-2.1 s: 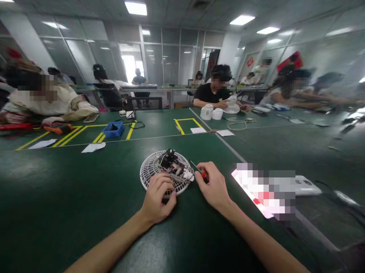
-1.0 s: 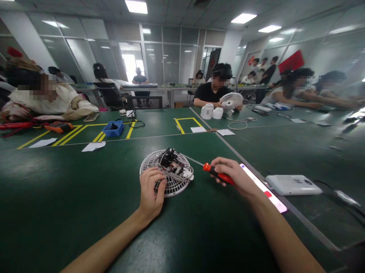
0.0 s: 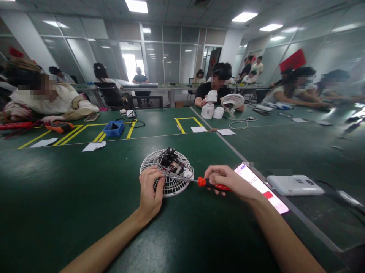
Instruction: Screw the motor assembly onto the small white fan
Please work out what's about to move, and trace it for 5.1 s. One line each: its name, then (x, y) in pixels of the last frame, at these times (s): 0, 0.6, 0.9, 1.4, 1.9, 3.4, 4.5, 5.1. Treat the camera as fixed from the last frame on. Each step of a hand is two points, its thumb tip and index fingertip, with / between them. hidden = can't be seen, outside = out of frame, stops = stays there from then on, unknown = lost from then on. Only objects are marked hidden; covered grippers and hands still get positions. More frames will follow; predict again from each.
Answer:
red and black screwdriver: (202, 182) (204, 183) (205, 183) (206, 184) (205, 183) (211, 175) stops
left hand: (161, 178)/(163, 176) (162, 180)/(165, 177) (162, 182)/(166, 179) (163, 184)/(167, 183) (162, 180)/(166, 177) (169, 164)/(163, 153) (170, 166)/(159, 154) (170, 167)/(157, 152)
right hand: (209, 181)/(206, 180) (210, 183)/(207, 181) (212, 187)/(210, 181) (213, 188)/(210, 182) (208, 181)/(206, 182) (215, 173)/(213, 174) (209, 170)/(212, 182) (208, 170)/(212, 184)

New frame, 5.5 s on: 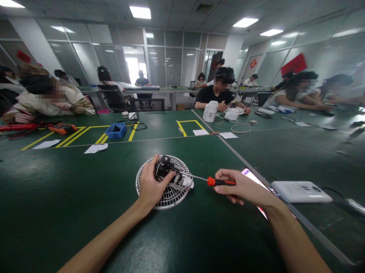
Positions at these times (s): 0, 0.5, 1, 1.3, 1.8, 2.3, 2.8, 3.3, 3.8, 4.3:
right hand: (212, 189)/(217, 184) (213, 189)/(213, 177) (212, 181)/(215, 182) (212, 187)/(214, 184) (210, 194)/(217, 184) (209, 179)/(211, 190) (208, 181)/(212, 192) (209, 186)/(210, 185) (209, 187)/(205, 175) (210, 182)/(207, 181)

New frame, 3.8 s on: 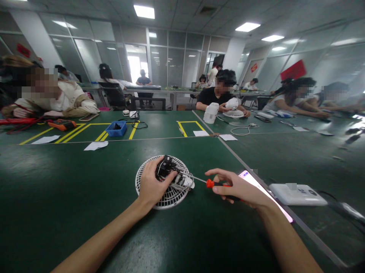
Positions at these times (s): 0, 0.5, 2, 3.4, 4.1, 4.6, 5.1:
right hand: (210, 187)/(205, 175) (210, 182)/(207, 182) (210, 175)/(207, 179) (212, 180)/(210, 176) (211, 176)/(205, 173) (213, 181)/(212, 172) (211, 174)/(208, 177)

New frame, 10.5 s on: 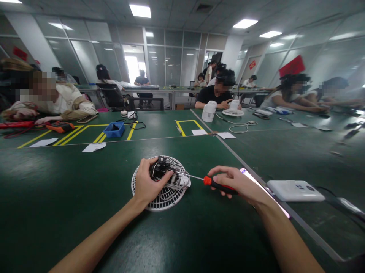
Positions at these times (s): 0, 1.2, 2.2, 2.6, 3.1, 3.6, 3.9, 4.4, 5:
right hand: (209, 177)/(208, 177) (212, 168)/(205, 168) (209, 180)/(207, 171) (209, 175)/(206, 174) (208, 179)/(206, 174) (208, 175)/(207, 175) (210, 179)/(211, 174) (209, 174)/(207, 178) (210, 178)/(211, 173)

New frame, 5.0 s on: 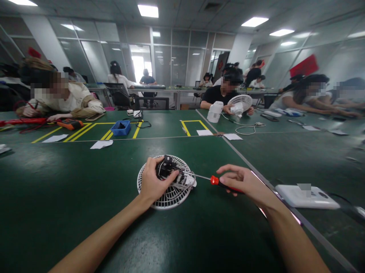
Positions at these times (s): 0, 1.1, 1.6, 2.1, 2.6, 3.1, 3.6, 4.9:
red and black screwdriver: (215, 180) (215, 182) (214, 181) (214, 185) (214, 184) (215, 184) (207, 172) (208, 177)
white fan grille with motor assembly: (165, 180) (165, 181) (165, 181) (165, 181) (165, 181) (165, 181) (165, 181) (149, 184)
left hand: (176, 170)/(164, 159) (175, 171)/(165, 159) (176, 171)/(164, 158) (177, 171)/(164, 159) (176, 171)/(164, 159) (176, 171)/(164, 159) (176, 171)/(164, 159) (147, 174)/(145, 159)
right hand: (217, 180)/(217, 175) (216, 177)/(213, 177) (217, 178)/(216, 175) (214, 176)/(213, 184) (214, 189)/(212, 185) (216, 189)/(214, 184) (214, 175)/(207, 172) (200, 184)/(192, 186)

